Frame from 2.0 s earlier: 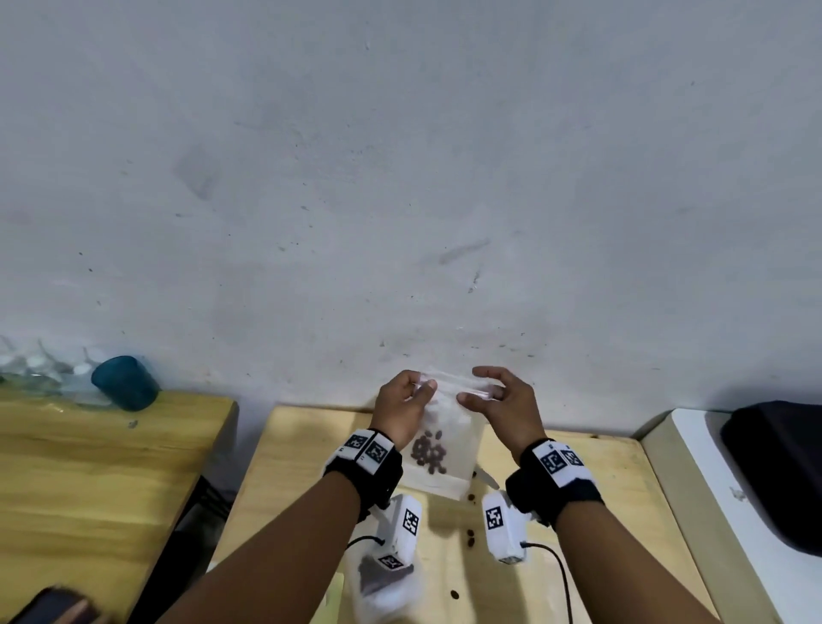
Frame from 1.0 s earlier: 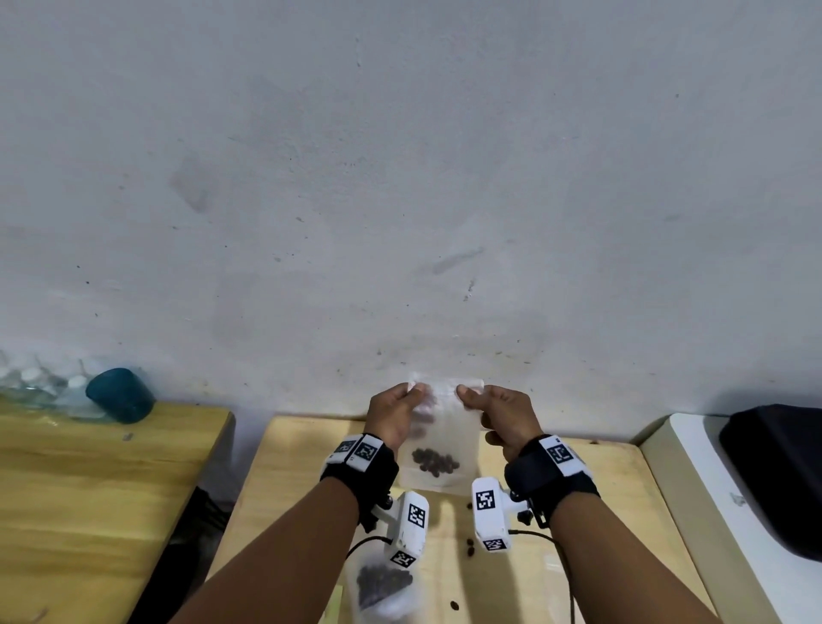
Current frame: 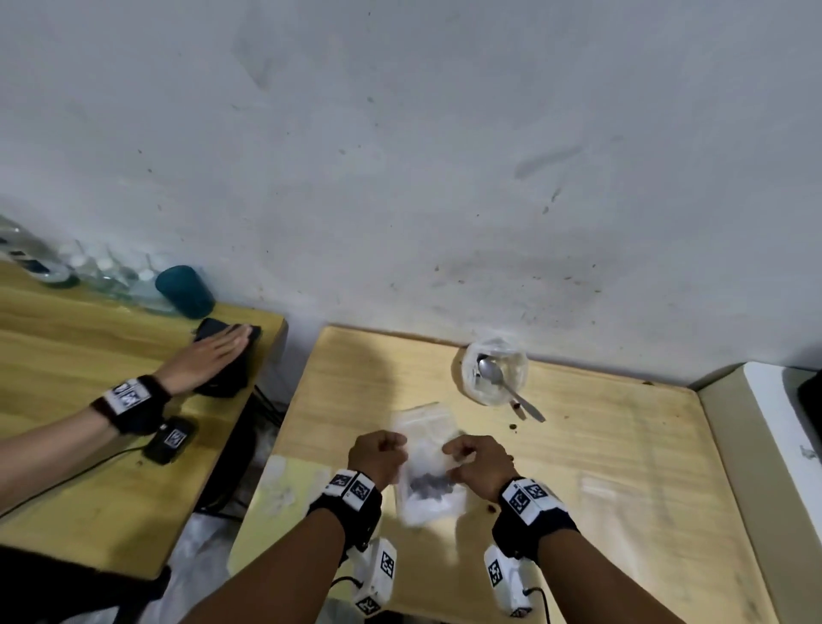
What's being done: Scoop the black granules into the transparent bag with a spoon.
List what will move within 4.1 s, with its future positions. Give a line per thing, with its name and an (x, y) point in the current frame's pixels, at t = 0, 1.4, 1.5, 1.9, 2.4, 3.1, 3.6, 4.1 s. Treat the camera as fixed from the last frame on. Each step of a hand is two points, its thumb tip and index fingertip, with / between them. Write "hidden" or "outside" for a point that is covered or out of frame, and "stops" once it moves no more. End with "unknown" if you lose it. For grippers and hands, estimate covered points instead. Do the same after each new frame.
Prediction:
transparent zip bag with black granules: (428, 464) (449, 477) stops
transparent zip bag with few granules: hidden (611, 537) (611, 534) (571, 474) (531, 376) (515, 367) (526, 366) (525, 373)
left hand: (404, 458)/(407, 447) (595, 520)/(596, 508) (589, 508)/(600, 502) (562, 432)/(585, 439) (533, 361)/(521, 364) (514, 345)/(504, 355) (555, 403)/(523, 310) (539, 417)/(517, 320)
right hand: (450, 477)/(444, 454) (634, 528)/(645, 521) (632, 523)/(642, 508) (604, 444)/(592, 429) (542, 376)/(554, 378) (528, 362)/(528, 359) (551, 357)/(549, 357) (552, 365)/(532, 359)

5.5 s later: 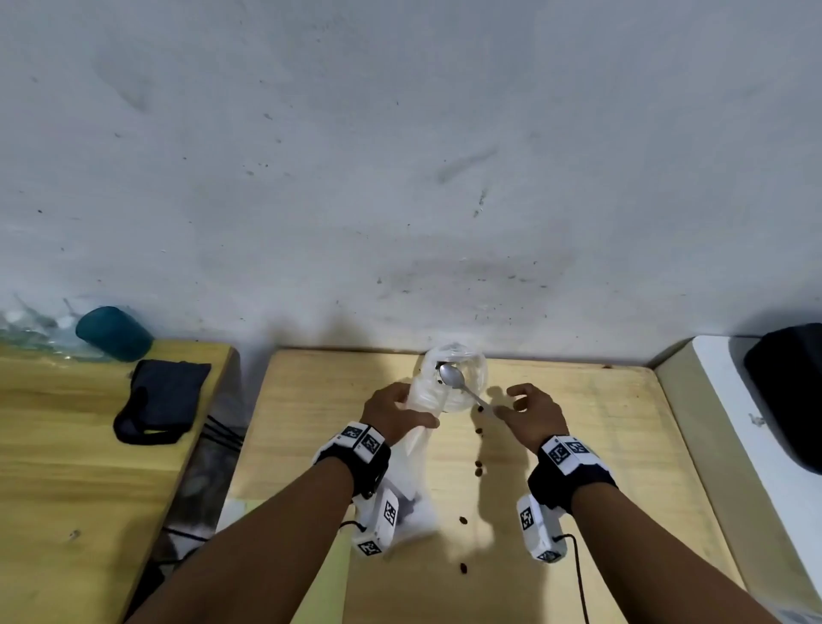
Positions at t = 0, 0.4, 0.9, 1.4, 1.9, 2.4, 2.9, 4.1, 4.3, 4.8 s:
transparent zip bag with few granules: (415, 431) (433, 421) (432, 408) (441, 402) (451, 406) (448, 401) (448, 401) (464, 414) (462, 415) (447, 405)
metal spoon: (469, 390) (471, 382) (494, 362) (492, 362) (493, 381) (506, 380) (500, 373) (499, 384) (503, 385) (509, 375)
clear plastic granule container: (453, 376) (453, 376) (467, 374) (469, 369) (476, 374) (469, 369) (469, 369) (486, 372) (484, 374) (473, 366)
left hand: (440, 422)/(420, 396) (456, 423)/(436, 389) (445, 415)/(433, 379) (455, 418)/(440, 378) (463, 427)/(448, 382) (462, 421)/(440, 380) (464, 422)/(440, 382) (466, 438)/(461, 393) (463, 442)/(457, 398) (465, 416)/(441, 378)
right hand: (494, 407)/(506, 396) (484, 404)/(493, 412) (504, 371)/(508, 377) (507, 372)/(510, 379) (508, 390)/(513, 399) (528, 390)/(528, 394) (519, 376)/(533, 387) (502, 391)/(517, 407) (501, 392)/(517, 402) (528, 389)/(539, 394)

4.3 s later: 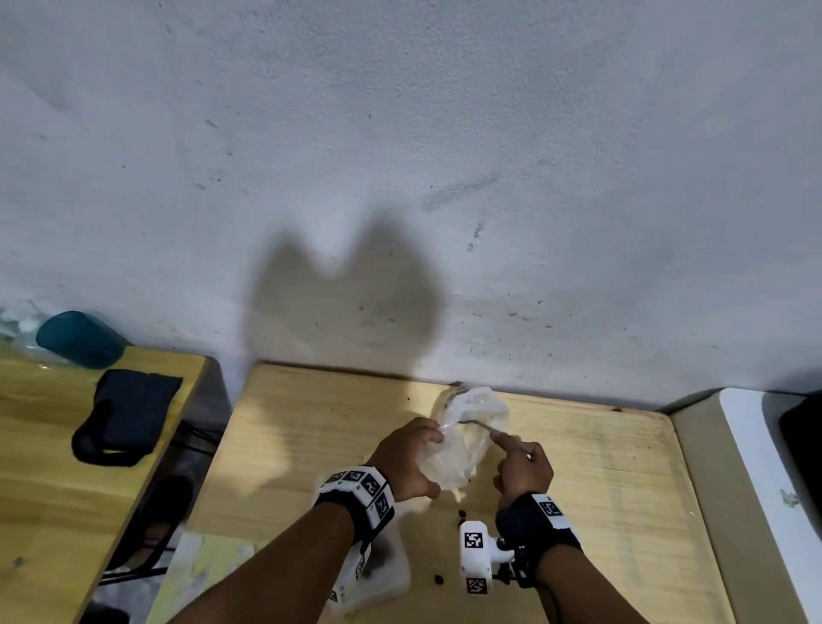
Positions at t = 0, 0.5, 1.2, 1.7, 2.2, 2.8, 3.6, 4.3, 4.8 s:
transparent zip bag with few granules: (446, 461) (430, 449) (433, 448) (445, 455) (431, 438) (429, 453) (443, 447) (425, 440) (427, 440)
metal spoon: (493, 434) (499, 423) (503, 416) (501, 424) (500, 415) (500, 420) (485, 427) (500, 418) (487, 411)
clear plastic granule container: (474, 416) (462, 406) (462, 406) (474, 410) (463, 404) (468, 417) (472, 415) (455, 407) (455, 407)
left hand: (443, 495)/(442, 439) (448, 465)/(426, 415) (450, 470)/(430, 418) (446, 488)/(445, 432) (439, 463)/(429, 415) (455, 472)/(439, 422) (451, 476)/(440, 424) (442, 459)/(421, 409) (446, 463)/(423, 410)
right hand: (492, 436)/(509, 450) (522, 438)/(535, 445) (530, 425)/(550, 441) (498, 425)/(495, 415) (509, 425)/(518, 442) (514, 422)/(524, 437) (500, 434)/(515, 453) (526, 432)/(543, 443) (510, 415)/(528, 426)

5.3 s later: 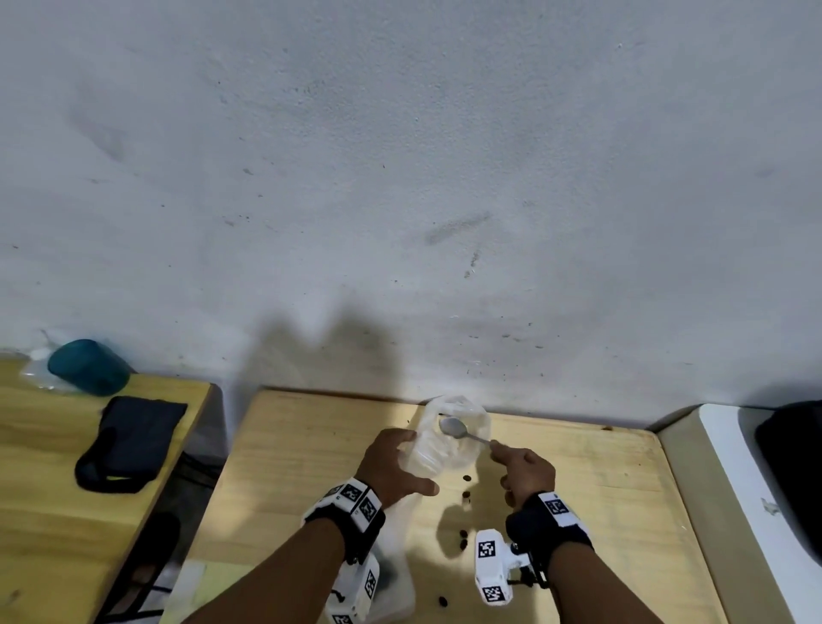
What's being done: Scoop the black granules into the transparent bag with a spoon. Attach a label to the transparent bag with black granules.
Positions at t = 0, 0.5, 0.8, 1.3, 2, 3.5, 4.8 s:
transparent zip bag with few granules: (419, 466) (420, 461) (421, 478) (427, 493) (464, 507) outside (189, 594)
left hand: (438, 490)/(416, 436) (444, 476)/(427, 414) (428, 417)/(419, 403) (431, 425)/(429, 431) (448, 432)/(453, 442) outside/(168, 601) (197, 576)/(201, 535)
right hand: (494, 447)/(496, 457) (462, 440)/(443, 438) (448, 430)/(471, 430) (446, 437)/(451, 435) (496, 443)/(514, 459) (269, 606)/(265, 598) (208, 555)/(222, 559)

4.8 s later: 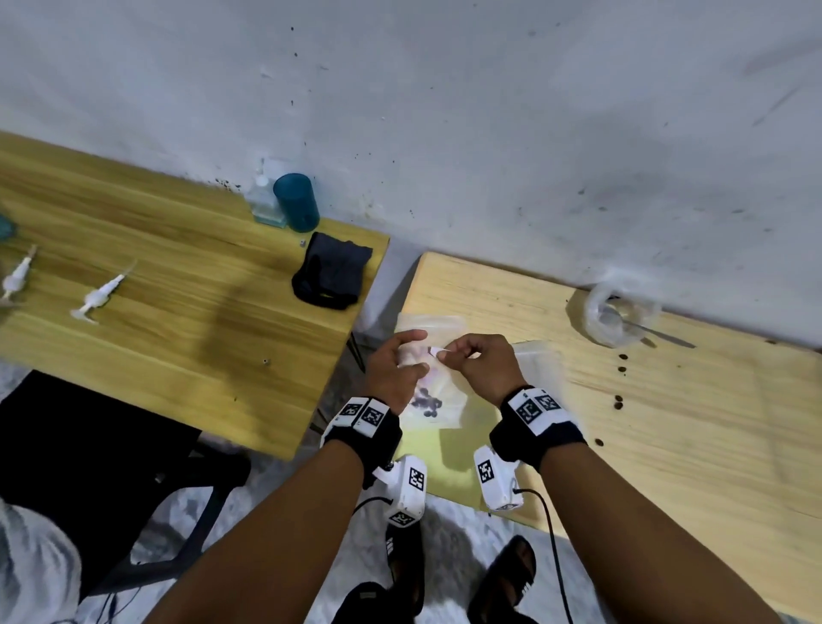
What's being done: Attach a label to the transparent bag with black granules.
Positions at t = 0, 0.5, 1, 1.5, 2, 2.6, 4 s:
transparent zip bag with black granules: (539, 376) (539, 376) (539, 376) (539, 376) (539, 376) (539, 376) (488, 375)
transparent zip bag with few granules: (432, 373) (465, 372) (476, 374) (542, 381) (716, 451) (746, 481) (746, 481)
left hand: (422, 369)/(426, 339) (459, 345)/(459, 334) (478, 350)/(472, 335) (545, 366)/(536, 340) (703, 455)/(699, 428) (700, 444)/(706, 430) (486, 379)/(491, 370)
right hand: (437, 352)/(445, 359) (472, 345)/(501, 344) (487, 352)/(502, 345) (569, 393)/(574, 383) (748, 482)/(751, 458) (729, 471)/(725, 458) (521, 384)/(525, 376)

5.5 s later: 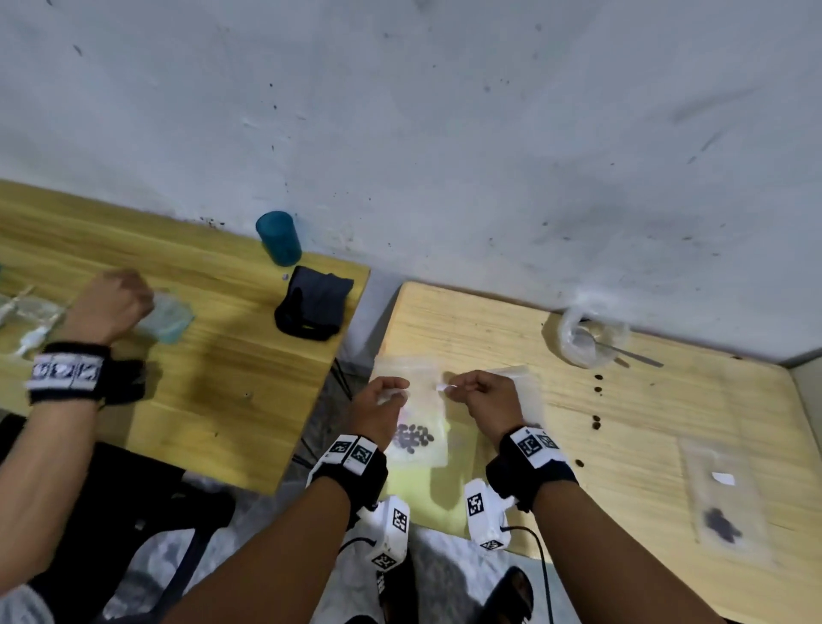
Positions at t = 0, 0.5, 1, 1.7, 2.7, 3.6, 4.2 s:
transparent zip bag with black granules: (412, 412) (505, 351) (524, 359) (542, 372) (742, 495) (737, 500) (737, 500)
transparent zip bag with black granules: (520, 392) (520, 392) (520, 392) (520, 392) (520, 392) (552, 411) (538, 389)
left hand: (402, 399)/(405, 390) (489, 344)/(501, 321) (517, 330)/(519, 322) (534, 352)/(535, 334) (742, 518)/(719, 484) (501, 421)/(490, 409) (485, 401)/(490, 393)
right hand: (447, 392)/(452, 388) (510, 340)/(522, 331) (533, 335)/(568, 332) (552, 354)/(577, 352) (743, 528)/(755, 513) (530, 427)/(546, 406) (530, 397)/(538, 396)

